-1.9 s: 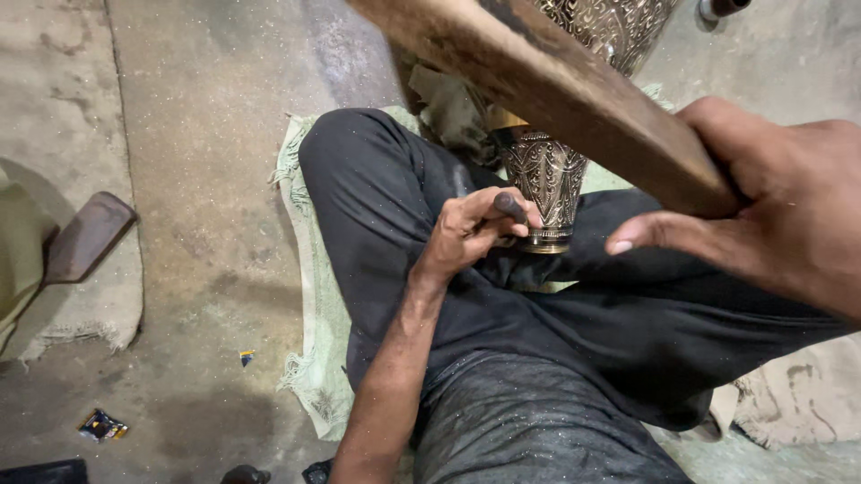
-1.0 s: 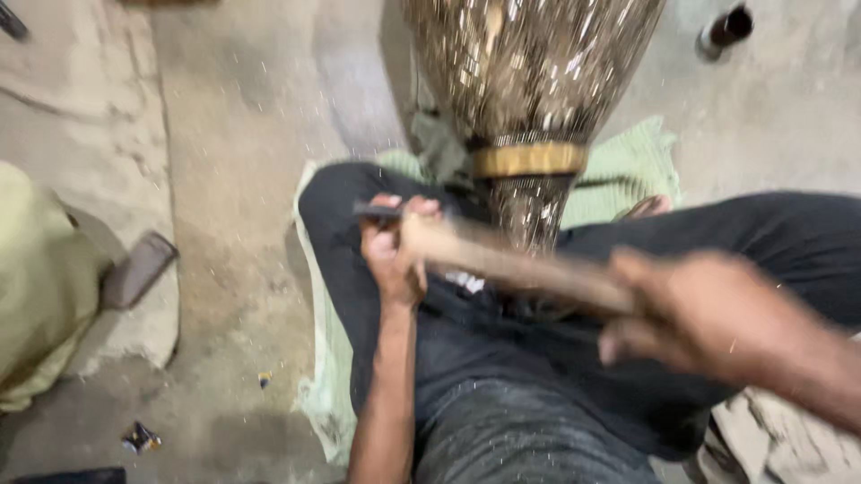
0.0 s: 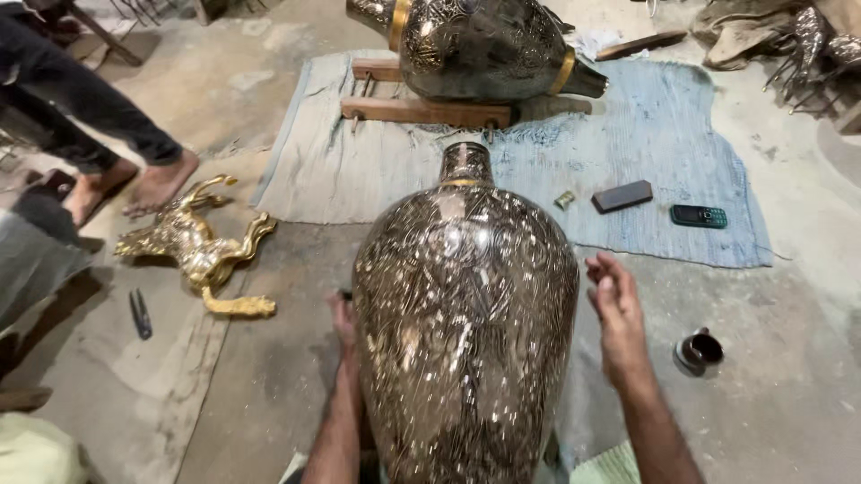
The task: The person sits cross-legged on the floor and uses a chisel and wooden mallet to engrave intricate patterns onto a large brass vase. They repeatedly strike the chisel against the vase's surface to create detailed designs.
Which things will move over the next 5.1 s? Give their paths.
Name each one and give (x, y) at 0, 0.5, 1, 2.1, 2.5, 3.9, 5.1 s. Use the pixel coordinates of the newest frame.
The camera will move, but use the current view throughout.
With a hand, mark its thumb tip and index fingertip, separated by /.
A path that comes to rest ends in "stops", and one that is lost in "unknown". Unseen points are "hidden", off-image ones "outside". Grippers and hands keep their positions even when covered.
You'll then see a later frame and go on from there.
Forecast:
large engraved brass vase: (464, 329) (467, 255) (453, 254) (450, 306) (447, 316) (455, 410) (455, 410)
dark metal chisel: (344, 296) (336, 269) (323, 227) (321, 284) (320, 298) outside outside
left hand: (331, 292)/(360, 274) (333, 279)/(358, 272) (332, 223)/(343, 212) (316, 292)/(353, 274) (336, 301)/(326, 282) outside outside
right hand: (605, 272)/(600, 251) (623, 237)/(599, 215) (610, 250)/(582, 238) (578, 297)/(539, 294) (564, 310)/(552, 302) outside outside

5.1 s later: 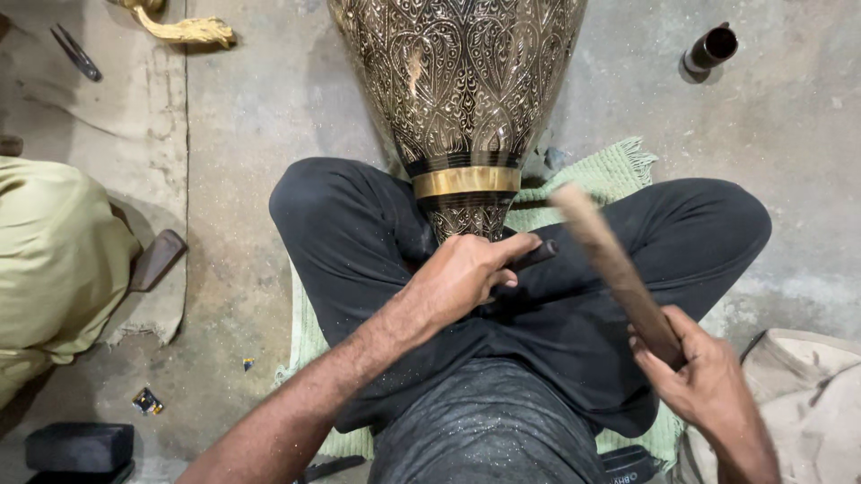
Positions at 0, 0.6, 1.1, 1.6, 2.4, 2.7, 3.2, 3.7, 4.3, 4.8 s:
flat wooden mallet stick: (622, 278) (633, 266) (665, 240) (617, 262) (615, 253) (736, 228) (672, 245) (577, 244) (580, 241) (609, 226)
dark metal chisel: (527, 257) (526, 258) (528, 253) (521, 260) (513, 252) (511, 246) (505, 241) (493, 245) (495, 243) (499, 241)
left hand: (505, 276)/(534, 239) (516, 279)/(529, 241) (501, 275)/(528, 240) (512, 282)/(520, 244) (507, 277)/(514, 236) (503, 275)/(505, 238) (494, 271)/(501, 231) (493, 271)/(497, 231) (485, 267)/(498, 227) (489, 260)/(497, 225)
right hand: (632, 346)/(638, 326) (621, 328)/(628, 306) (625, 320)/(635, 304) (628, 318)/(638, 301) (631, 308)/(642, 288) (631, 295)/(649, 280) (631, 291)/(643, 275) (633, 305)/(641, 271) (646, 296)/(651, 259) (646, 287)/(656, 256)

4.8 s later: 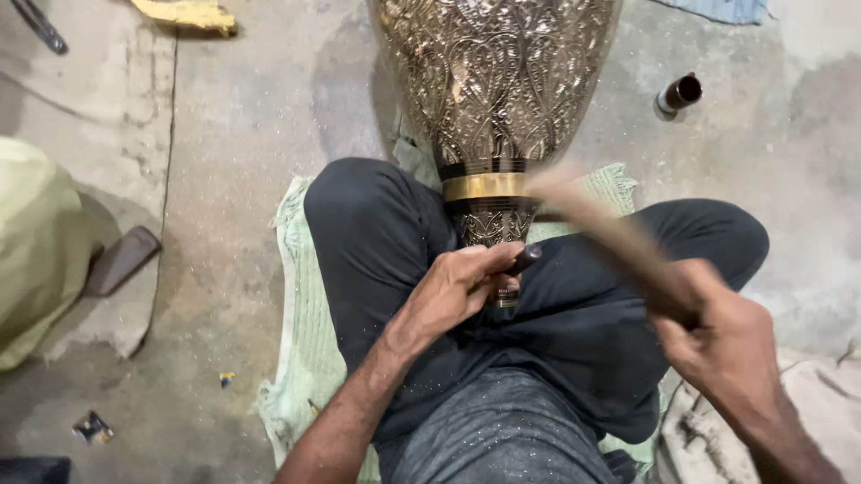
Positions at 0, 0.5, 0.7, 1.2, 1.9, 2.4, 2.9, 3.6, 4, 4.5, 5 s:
flat wooden mallet stick: (619, 251) (601, 248) (578, 254) (577, 247) (576, 232) (626, 168) (605, 173) (547, 195) (535, 237) (531, 237) (518, 229)
dark metal chisel: (522, 259) (518, 258) (514, 259) (512, 254) (514, 249) (518, 247) (518, 243) (504, 251) (506, 260) stops
left hand: (509, 278)/(521, 244) (507, 276)/(517, 244) (509, 278)/(512, 243) (510, 273)/(510, 242) (509, 274)/(509, 238) (514, 275)/(512, 238) (515, 271)/(510, 236) (509, 273)/(512, 251) (507, 273)/(511, 254) stops
right hand: (652, 307)/(662, 279) (650, 306)/(664, 280) (645, 303)/(661, 276) (657, 296)/(669, 257) (661, 299)/(675, 259) (657, 275)/(654, 230) (660, 272)/(648, 224) (641, 263)/(629, 219) (650, 265)/(628, 224) (651, 254)/(631, 223) (651, 251)/(620, 217)

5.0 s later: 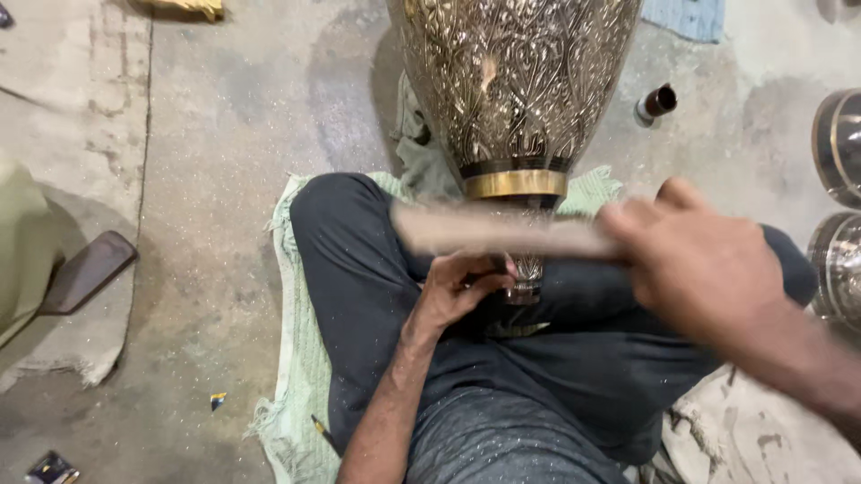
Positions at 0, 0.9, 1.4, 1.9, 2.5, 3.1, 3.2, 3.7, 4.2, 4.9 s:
flat wooden mallet stick: (518, 235) (503, 244) (511, 245) (551, 196) (568, 183) (625, 220) (641, 238) (629, 268) (616, 270) (630, 262)
dark metal chisel: (497, 268) (489, 272) (485, 272) (487, 255) (480, 259) (503, 172) (547, 181) (568, 207) stops
left hand: (505, 281)/(507, 265) (497, 280)/(501, 267) (488, 277)/(491, 270) (493, 277)/(490, 253) (487, 277)/(485, 249) (500, 206)/(505, 165) (537, 203)/(556, 167) (550, 214)/(580, 197) stops
right hand: (649, 255)/(619, 223) (632, 250)/(606, 228) (621, 250)/(605, 220) (637, 251)/(641, 213) (640, 252)/(636, 211) (633, 314)/(648, 272) (622, 323)/(632, 293) (596, 337)/(604, 310) (590, 334)/(600, 306) (587, 330)/(605, 302)

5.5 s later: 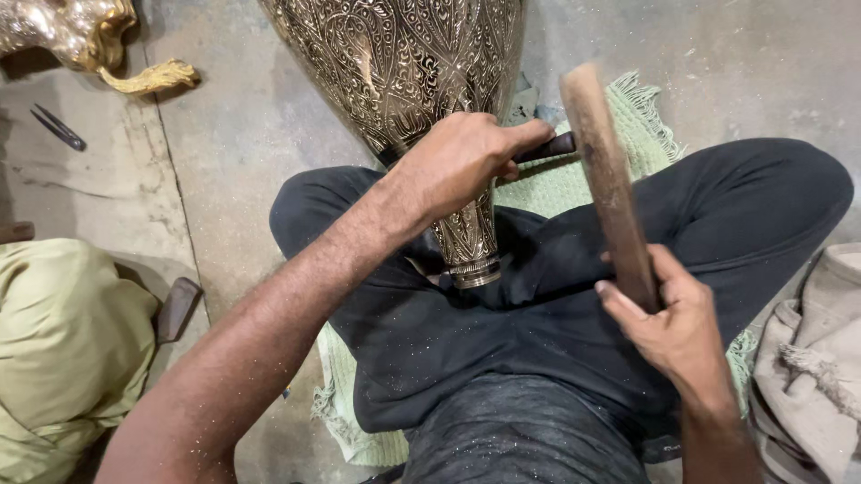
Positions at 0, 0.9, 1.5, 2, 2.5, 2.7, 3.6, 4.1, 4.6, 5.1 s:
flat wooden mallet stick: (612, 191) (651, 177) (622, 170) (702, 141) (737, 166) (740, 154) (738, 153) (641, 227) (609, 150) (665, 139)
dark metal chisel: (543, 149) (546, 150) (541, 150) (539, 152) (541, 144) (536, 147) (530, 144) (529, 145) (523, 148) (517, 149)
left hand: (527, 157)/(554, 133) (521, 153)/(548, 133) (522, 161)/(544, 137) (521, 164)/(543, 139) (518, 157)/(541, 131) (514, 147)/(540, 132) (511, 161)/(532, 129) (510, 167)/(529, 131) (506, 166)/(527, 129) (502, 166)/(519, 129)
right hand: (606, 284)/(621, 255) (609, 277)/(626, 272) (603, 264)/(626, 255) (618, 261)/(635, 243) (607, 260)/(625, 253) (605, 253)/(628, 245) (606, 244)/(632, 233) (607, 247)/(630, 233) (601, 237)/(629, 231) (614, 241)/(645, 235)

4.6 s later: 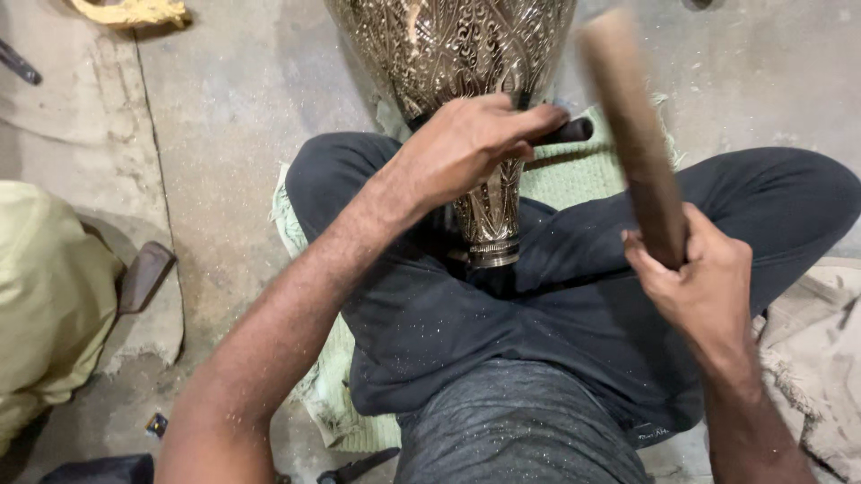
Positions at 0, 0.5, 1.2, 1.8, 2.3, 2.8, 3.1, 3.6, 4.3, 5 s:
flat wooden mallet stick: (639, 145) (694, 139) (722, 139) (632, 150) (627, 139) (643, 135) (699, 127) (679, 119) (590, 117) (558, 118)
dark metal chisel: (560, 133) (554, 134) (554, 133) (552, 128) (539, 125) (538, 126) (535, 128) (526, 125) (513, 119) (500, 127)
left hand: (539, 151)/(567, 114) (534, 151)/(562, 112) (529, 148)/(558, 109) (525, 143)/(555, 109) (515, 140)/(548, 103) (517, 144)/(542, 106) (511, 141)/(537, 101) (506, 140)/(530, 101) (498, 138)/(515, 100) (496, 140)/(502, 114)
right hand: (623, 231)/(650, 226) (633, 236)/(662, 232) (642, 233)/(671, 231) (640, 232)/(674, 228) (640, 227)/(673, 221) (641, 224)/(679, 218) (647, 226)/(679, 222) (659, 221)/(691, 205) (663, 212)/(690, 184) (653, 208)/(683, 170)

